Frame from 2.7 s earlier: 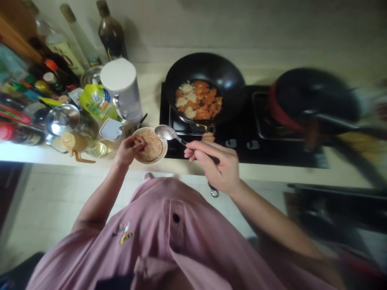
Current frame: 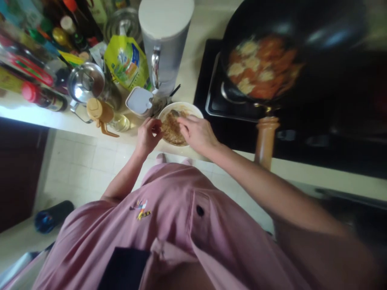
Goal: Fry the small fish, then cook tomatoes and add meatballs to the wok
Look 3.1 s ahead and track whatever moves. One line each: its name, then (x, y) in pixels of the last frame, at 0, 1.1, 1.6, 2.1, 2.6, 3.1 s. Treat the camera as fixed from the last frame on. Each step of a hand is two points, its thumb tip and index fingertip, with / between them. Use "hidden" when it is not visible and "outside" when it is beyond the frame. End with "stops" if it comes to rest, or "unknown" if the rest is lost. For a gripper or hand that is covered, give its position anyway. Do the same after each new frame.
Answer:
metal spoon with black handle: (179, 117) (181, 134) (186, 129) (198, 129) (210, 124) (238, 124)
pale minced meatball: hidden (169, 133) (166, 128) (177, 123) (173, 121) (179, 118)
left hand: (160, 132)/(161, 128) (161, 138)/(161, 131) (158, 130)/(161, 120) (183, 133)/(181, 116) (183, 122)/(177, 122) (189, 124)/(182, 116)
right hand: (182, 126)/(176, 126) (184, 133)/(180, 135) (197, 128)/(194, 127) (208, 134)/(198, 133) (218, 143)/(204, 138) (246, 145)/(235, 137)

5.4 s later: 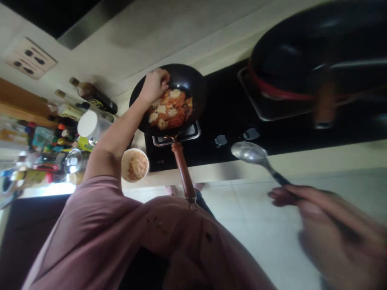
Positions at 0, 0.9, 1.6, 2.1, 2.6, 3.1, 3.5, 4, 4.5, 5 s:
metal spoon with black handle: (277, 176) (140, 175) (139, 181) (143, 176) (132, 173) (124, 170) (131, 172) (130, 171) (157, 175) (260, 187)
pale minced meatball: hidden hidden (140, 178) (138, 175) (132, 168) (135, 166) (132, 165) (129, 167) (132, 162) (157, 133)
left hand: (163, 90)/(167, 87) (134, 182)/(132, 178) (134, 181)/(133, 179) (129, 181)/(127, 177) (132, 179)/(134, 165) (132, 164)/(134, 168) (131, 172)/(132, 163) (129, 169)/(130, 167) (129, 169)/(132, 163) (171, 115)/(176, 113)
right hand: (281, 198)/(268, 189) (143, 181)/(143, 181) (142, 185)/(140, 185) (145, 174)/(147, 174) (136, 177)/(134, 175) (134, 182)/(124, 178) (141, 181)/(129, 175) (141, 184)/(129, 180) (174, 185)/(148, 178) (272, 205)/(263, 190)

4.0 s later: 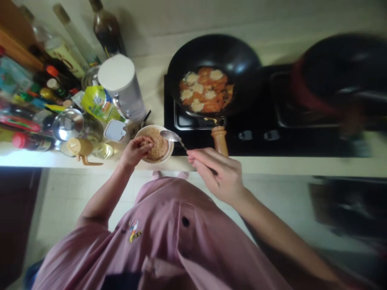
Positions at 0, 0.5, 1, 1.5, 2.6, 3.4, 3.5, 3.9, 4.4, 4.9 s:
metal spoon with black handle: (183, 145) (248, 152) (358, 178) outside (154, 140) (152, 153) (151, 157) (159, 157) (161, 157) (168, 150)
pale minced meatball: (145, 143) (148, 139) (188, 110) (230, 81) (226, 94) stops
pale minced meatball: hidden hidden hidden hidden hidden (146, 156) (146, 156) (147, 156) (147, 156) (144, 147)
left hand: (155, 145)/(150, 143) (149, 146)/(152, 140) (224, 90)/(228, 90) (227, 80)/(229, 80) (143, 160)/(142, 155) (145, 159)/(143, 156) (145, 160)/(143, 156) (144, 159)/(143, 155) (141, 157)/(142, 156) (145, 150)/(142, 139)
right hand: (196, 162)/(183, 155) (259, 168)/(257, 152) (353, 197)/(384, 181) outside (157, 148)/(153, 148) (157, 159)/(153, 159) (156, 161)/(152, 162) (162, 156)/(162, 156) (164, 156)/(165, 156) (176, 150)/(175, 148)

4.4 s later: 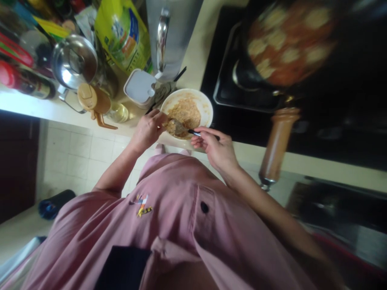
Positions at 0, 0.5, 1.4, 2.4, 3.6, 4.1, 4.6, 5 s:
metal spoon with black handle: (191, 131) (207, 124) (254, 116) (271, 129) hidden hidden outside (213, 111)
pale minced meatball: (172, 126) (171, 114) (182, 103) (185, 107) outside (304, 3) stops
left hand: (163, 126)/(165, 126) (173, 118)/(173, 102) (198, 108)/(190, 101) (198, 114)/(190, 104) outside outside (251, 60)/(261, 60) (167, 111)/(174, 110)
right hand: (198, 131)/(196, 130) (221, 126)/(217, 123) (259, 143)/(251, 132) (276, 148)/(266, 138) unknown

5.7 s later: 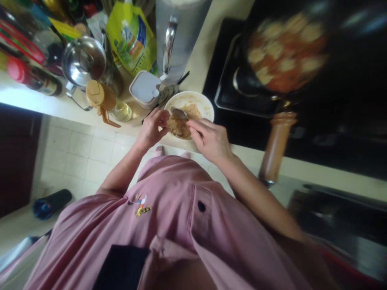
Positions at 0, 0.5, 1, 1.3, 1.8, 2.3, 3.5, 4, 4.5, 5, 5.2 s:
metal spoon with black handle: (186, 119) (190, 136) (186, 133) (194, 137) (197, 132) (212, 124) (353, 132) outside outside outside outside
pale minced meatball: (176, 124) (176, 128) (174, 127) (176, 129) (176, 128) (187, 109) (188, 107) (353, 41) (328, 54) (304, 75) (304, 75)
left hand: (169, 127)/(169, 120) (167, 128)/(169, 120) (167, 128)/(172, 119) (169, 132)/(174, 122) (174, 125)/(176, 121) (193, 123)/(191, 99) (194, 106)/(190, 110) (332, 56)/(335, 54) (318, 57)/(318, 61) (348, 37)/(350, 38) (261, 78)/(262, 76)
right hand: (189, 130)/(182, 130) (194, 139)/(187, 139) (192, 140)/(185, 138) (199, 143)/(191, 142) (207, 133)/(202, 132) (218, 133)/(206, 130) (344, 165)/(362, 153) outside outside outside outside

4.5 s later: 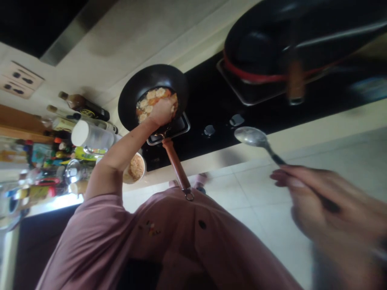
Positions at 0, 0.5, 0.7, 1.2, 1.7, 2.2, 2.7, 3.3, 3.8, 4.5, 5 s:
metal spoon with black handle: (278, 160) (234, 159) (169, 172) (138, 175) (135, 185) (138, 183) (136, 183) (141, 179) (142, 174) (123, 178) (131, 171)
pale minced meatball: (172, 108) (173, 118) stops
pale minced meatball: hidden hidden hidden hidden (129, 183) (131, 182) (130, 182) (133, 181) (127, 175) (120, 174) (127, 169)
left hand: (171, 110)/(175, 109) (153, 115)/(154, 115) (136, 145)/(137, 144) (127, 179)/(129, 179) (133, 184)/(133, 181) (133, 184)/(132, 181) (132, 184)/(131, 182) (132, 183)/(132, 179) (126, 176)/(126, 173) (128, 172)/(131, 167) (127, 163)/(128, 166)
right hand: (285, 175)/(272, 171) (244, 175)/(228, 169) (179, 180)/(168, 181) (141, 182)/(141, 182) (138, 185)/(137, 186) (140, 186)/(139, 187) (139, 184)/(137, 184) (141, 178)/(144, 178) (145, 173)/(146, 171) (130, 187)/(124, 187) (141, 178)/(128, 176)

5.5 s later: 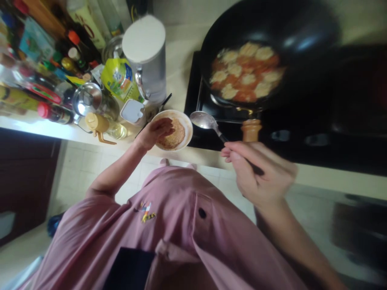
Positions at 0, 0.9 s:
left hand: (171, 128)/(170, 123) (257, 79)/(251, 84)

